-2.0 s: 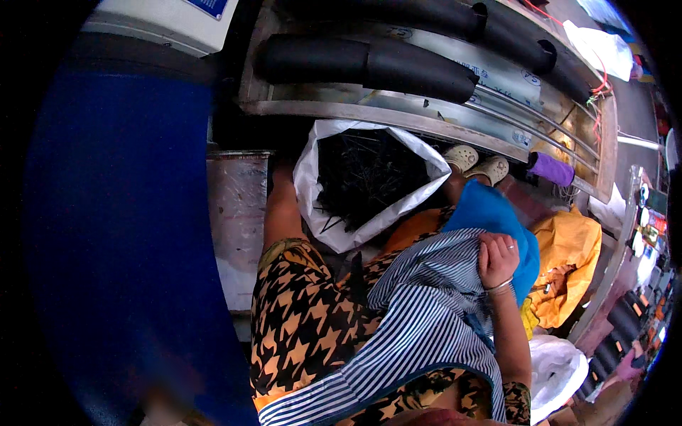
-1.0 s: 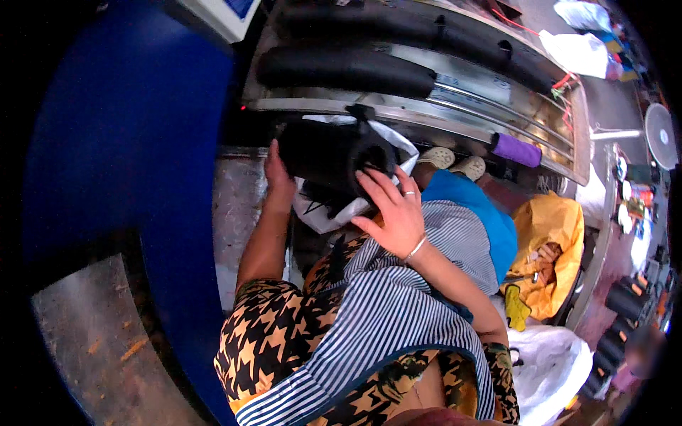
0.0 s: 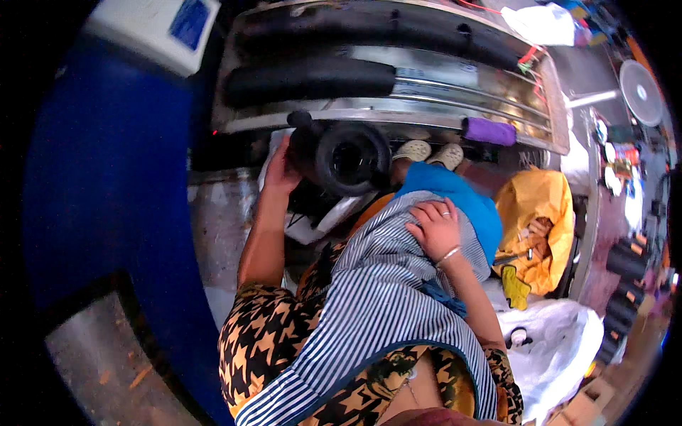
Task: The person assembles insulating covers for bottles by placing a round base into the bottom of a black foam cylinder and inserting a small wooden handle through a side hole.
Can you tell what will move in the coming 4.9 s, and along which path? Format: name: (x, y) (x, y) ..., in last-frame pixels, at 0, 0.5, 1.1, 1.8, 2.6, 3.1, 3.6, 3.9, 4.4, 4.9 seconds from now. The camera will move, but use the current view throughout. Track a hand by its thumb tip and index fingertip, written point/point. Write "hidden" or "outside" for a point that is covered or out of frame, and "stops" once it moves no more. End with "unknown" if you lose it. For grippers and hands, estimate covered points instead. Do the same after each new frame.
black cylindrical bottle cover: (336, 155) (564, 82) (478, 71) (479, 88) (484, 92) stops
black cylindrical bottle cover: (352, 78) (352, 78) (352, 78) (352, 78) (402, 70) (400, 74) (399, 89) (408, 93) (378, 82) (543, 93)
yellow and black wiping cloth: (515, 288) (515, 288) (515, 288) (515, 288) (515, 288) (515, 288) (515, 288) (515, 288) (499, 280) (549, 234)
left hand: (285, 136)/(301, 134) (466, 61)/(488, 55) (420, 89)/(421, 81) (411, 91)/(417, 89) (373, 40)/(384, 20) (370, 49)/(382, 21) (362, 59)/(387, 35) (399, 41)/(412, 4) (392, 41)/(382, 17) (473, 98)/(490, 76)
right hand: (411, 223)/(414, 211) (437, 236)/(440, 227) (439, 238)/(442, 229) (438, 238)/(442, 230) (433, 238)/(439, 232) (431, 239)/(436, 237) (425, 234)/(429, 230) (507, 253)/(512, 247) (515, 289)/(520, 287) (560, 262)/(565, 237)

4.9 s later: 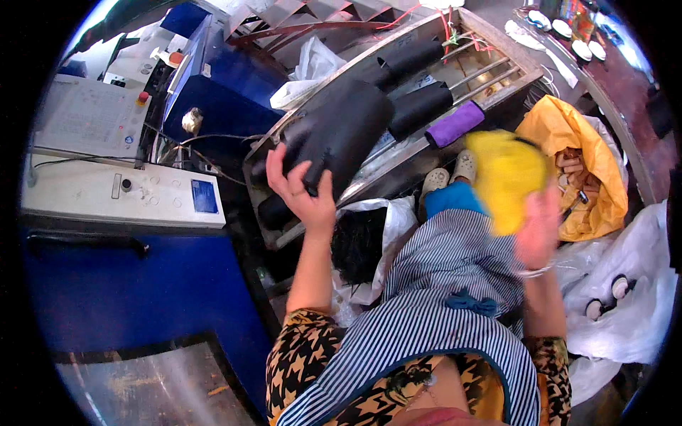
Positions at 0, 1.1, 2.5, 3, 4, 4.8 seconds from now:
black cylindrical bottle cover: (339, 133) (409, 136) (415, 171) (475, 192) (497, 210) (499, 218)
yellow and black wiping cloth: (506, 176) (339, 174) (445, 214) (598, 233) (603, 245) (603, 245)
left hand: (324, 170)/(309, 163) (378, 235)/(363, 221) (388, 189)/(398, 178) (429, 194)/(425, 180) (451, 211)/(444, 194) (466, 219)/(467, 203)
right hand: (529, 192)/(529, 163) (399, 229)/(348, 186) (464, 160)/(442, 152) (590, 237)/(592, 228) (554, 167)/(553, 153) (532, 208)/(539, 197)

